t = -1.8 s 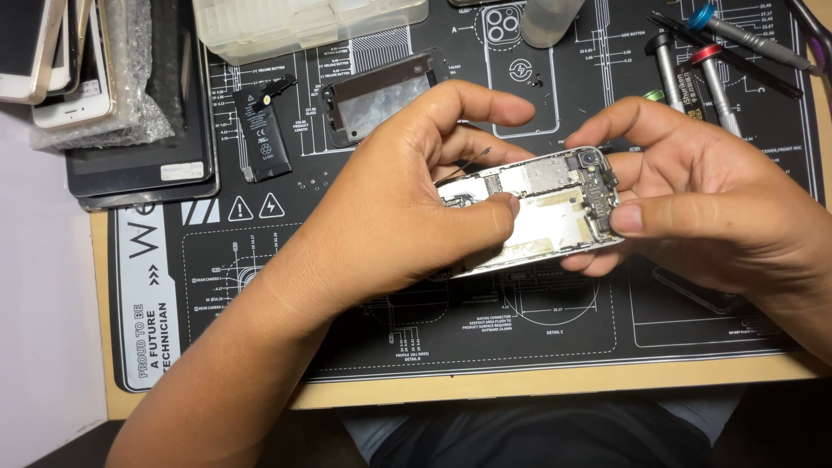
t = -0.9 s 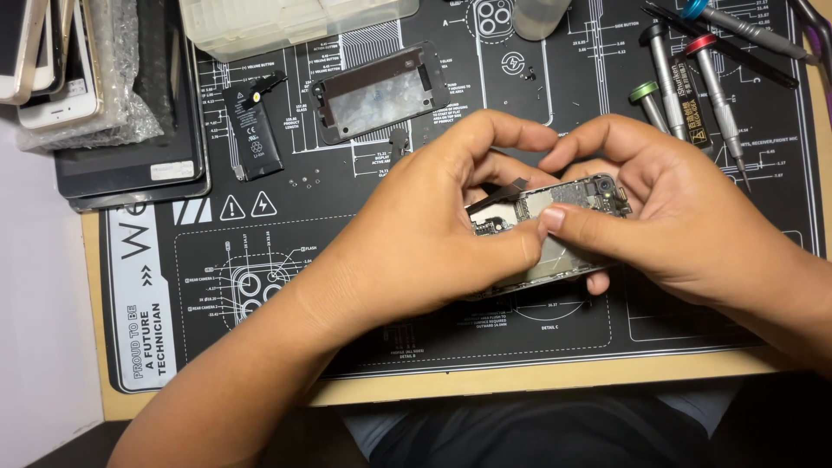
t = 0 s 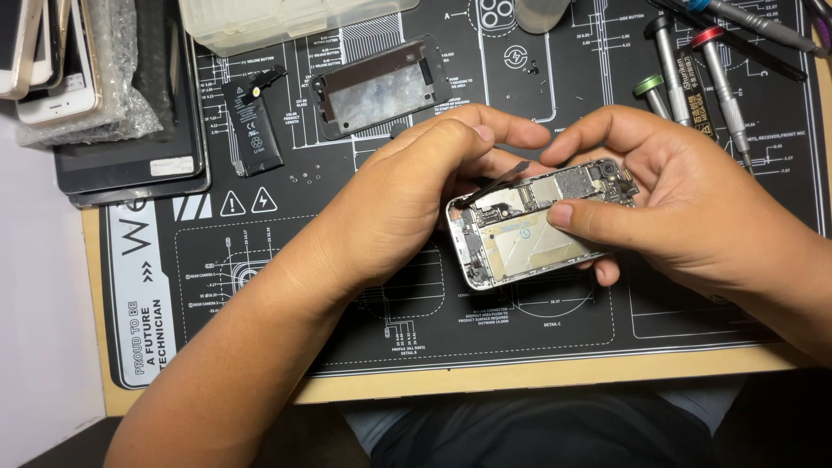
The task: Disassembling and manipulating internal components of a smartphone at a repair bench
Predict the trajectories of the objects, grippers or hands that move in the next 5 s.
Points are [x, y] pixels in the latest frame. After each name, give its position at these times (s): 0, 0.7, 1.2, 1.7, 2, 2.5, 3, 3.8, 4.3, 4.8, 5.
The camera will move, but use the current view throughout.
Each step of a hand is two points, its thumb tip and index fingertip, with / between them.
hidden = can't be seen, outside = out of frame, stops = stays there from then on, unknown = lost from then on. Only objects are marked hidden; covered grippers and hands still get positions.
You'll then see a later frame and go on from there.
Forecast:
opened smartphone chassis: [541, 225] [600, 164] [646, 124] [646, 126] [643, 124] [659, 125] [653, 125] [640, 137] [540, 163] [510, 167] [507, 169]
left hand: [480, 136]/[548, 142] [493, 127]/[472, 116] [545, 161]/[560, 76] [535, 156]/[566, 87] [545, 164]/[580, 68] [553, 177]/[585, 77] [554, 193]/[586, 82] [556, 175]/[515, 73] [544, 132]/[503, 41] [514, 143]/[496, 52] [511, 147]/[493, 55]
right hand: [551, 215]/[542, 167] [595, 157]/[636, 108] [633, 130]/[710, 78] [633, 126]/[703, 78] [628, 129]/[700, 76] [638, 128]/[718, 77] [642, 125]/[708, 76] [630, 135]/[692, 83] [641, 173]/[601, 125] [605, 187]/[599, 180] [597, 195]/[593, 180]

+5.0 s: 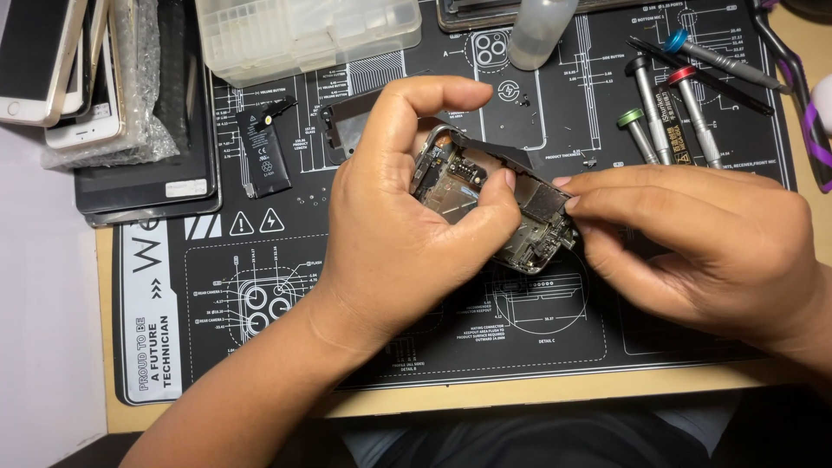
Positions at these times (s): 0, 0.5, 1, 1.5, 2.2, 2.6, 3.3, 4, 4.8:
opened smartphone chassis: [494, 199] [493, 200] [495, 199] [501, 208] [493, 197] [491, 172] [594, 205] [588, 270] [585, 280]
left hand: [497, 180]/[479, 103] [502, 190]/[482, 100] [512, 204]/[483, 100] [514, 205]/[488, 106] [507, 192]/[462, 79] [475, 140]/[467, 98] [541, 208]/[518, 161] [538, 210]/[535, 193] [528, 198]/[521, 194]
right hand: [577, 222]/[572, 209] [566, 224]/[568, 214] [562, 219]/[571, 205] [566, 205]/[577, 203] [572, 208]/[584, 194] [596, 219]/[600, 100] [657, 233]/[580, 119] [659, 243]/[527, 172] [654, 260]/[519, 182]

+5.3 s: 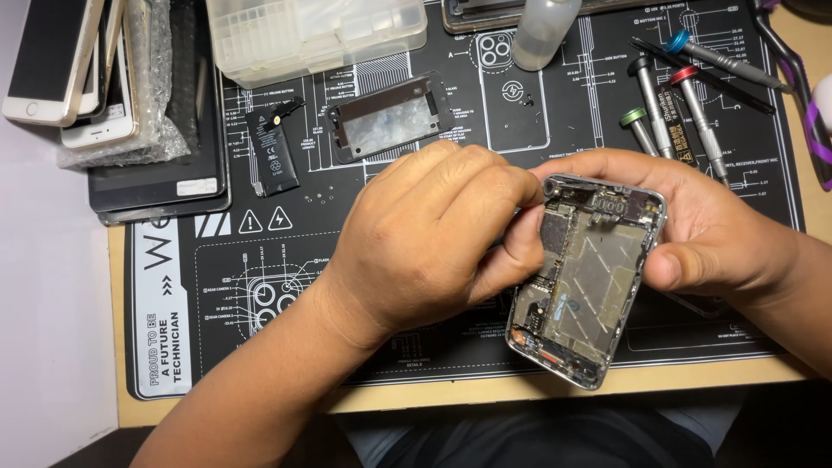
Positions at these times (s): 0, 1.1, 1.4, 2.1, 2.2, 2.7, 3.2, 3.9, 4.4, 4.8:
opened smartphone chassis: [585, 279] [588, 271] [627, 228] [616, 212] [616, 212] [611, 218] [608, 197] [620, 231] [618, 229] [621, 238]
small phone camera module: [549, 190] [547, 169] [427, 66] [349, 83] [355, 79] [367, 116] stops
left hand: [530, 201]/[523, 197] [526, 183]/[514, 181] [410, 77]/[397, 103] [349, 98]/[321, 106] [353, 94]/[326, 97] [369, 131]/[334, 132] [520, 176]/[524, 158] [561, 229]/[551, 171] [558, 234]/[559, 170] [559, 244]/[580, 203]
right hand: [657, 270]/[534, 184] [664, 268]/[544, 172] [714, 184]/[558, 156] [683, 145]/[558, 177] [683, 144]/[556, 181] [677, 156]/[561, 188] [658, 123]/[560, 177] [622, 152]/[559, 244] [630, 150]/[561, 239] [693, 193]/[572, 213]

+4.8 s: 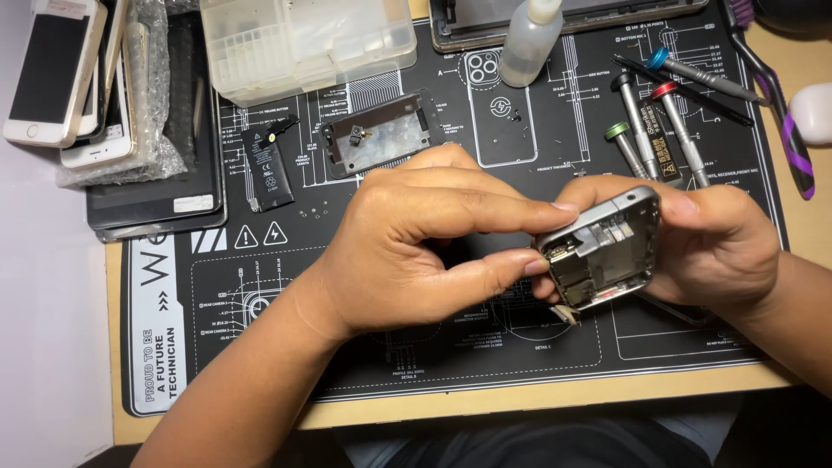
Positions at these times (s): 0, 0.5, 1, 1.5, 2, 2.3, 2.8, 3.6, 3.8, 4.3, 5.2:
opened smartphone chassis: [601, 251] [591, 257] [578, 291] [580, 290] [577, 296] [584, 273] [592, 263] [567, 274] [567, 262] [558, 270] [605, 278]
left hand: [542, 257]/[560, 218] [532, 245]/[551, 206] [518, 229]/[543, 189] [522, 226]/[545, 185] [514, 215]/[545, 188] [499, 213]/[505, 211] [499, 204]/[523, 197] [502, 229]/[506, 217] [498, 220]/[510, 210] [523, 208]/[521, 185] [512, 229]/[512, 227]
right hand: [667, 207]/[556, 226] [663, 229]/[537, 229] [640, 249]/[540, 225] [640, 240]/[519, 213] [637, 243]/[521, 219] [647, 206]/[525, 201] [634, 190]/[530, 211] [621, 219]/[519, 200] [632, 204]/[539, 197] [599, 222]/[519, 213] [563, 212]/[528, 265]

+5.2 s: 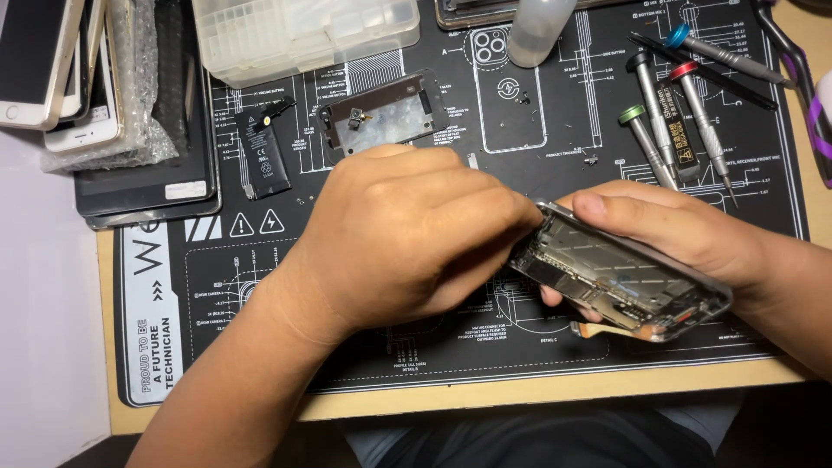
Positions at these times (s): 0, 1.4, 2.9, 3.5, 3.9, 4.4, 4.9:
opened smartphone chassis: [618, 272] [624, 277] [616, 290] stops
left hand: [521, 220]/[522, 217] [516, 210]/[508, 237] [501, 211]/[487, 252] [512, 215]/[488, 252] [524, 228]/[488, 249] [521, 227]/[492, 244] [517, 232]/[488, 247]
right hand: [572, 201]/[534, 256] [565, 208]/[545, 238] [545, 227]/[543, 285] [547, 229]/[541, 286] [550, 229]/[527, 281] [548, 213]/[547, 279] [546, 224]/[530, 283]

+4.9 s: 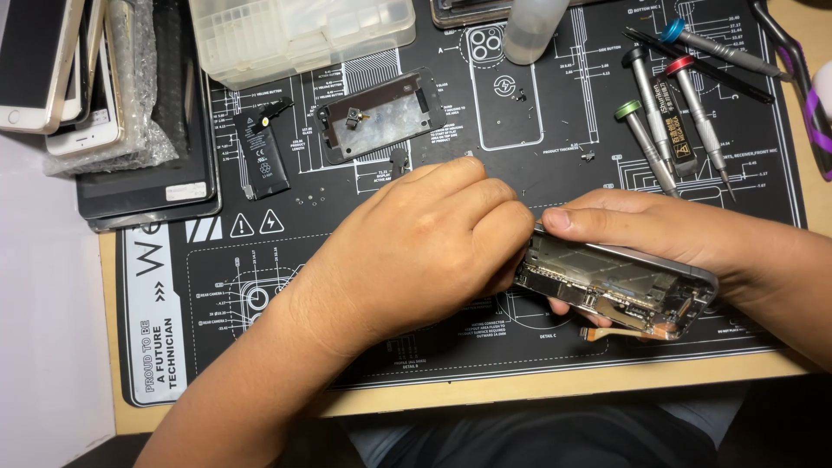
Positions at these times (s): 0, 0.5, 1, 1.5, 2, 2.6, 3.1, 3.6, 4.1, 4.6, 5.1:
opened smartphone chassis: [614, 279] [616, 289] [623, 291] [620, 304] [603, 287] [581, 296] [573, 276] [568, 254] [566, 261] [588, 254] [585, 262]
left hand: [514, 225]/[486, 241] [520, 237]/[536, 229] [525, 241]/[538, 236] [533, 232]/[562, 226] [553, 312]/[583, 204] [575, 392]/[627, 222] [564, 363]/[602, 204] [524, 232]/[517, 145] [519, 222]/[511, 163] [511, 178]/[527, 134] [512, 177]/[536, 144]
right hand: [545, 218]/[530, 278] [548, 216]/[534, 284] [586, 229]/[545, 280] [601, 244]/[540, 279] [603, 228]/[543, 259] [627, 245]/[560, 272] [623, 229]/[560, 210] [619, 200]/[583, 203] [616, 214]/[577, 203] [625, 190]/[548, 169] [649, 199]/[571, 184]

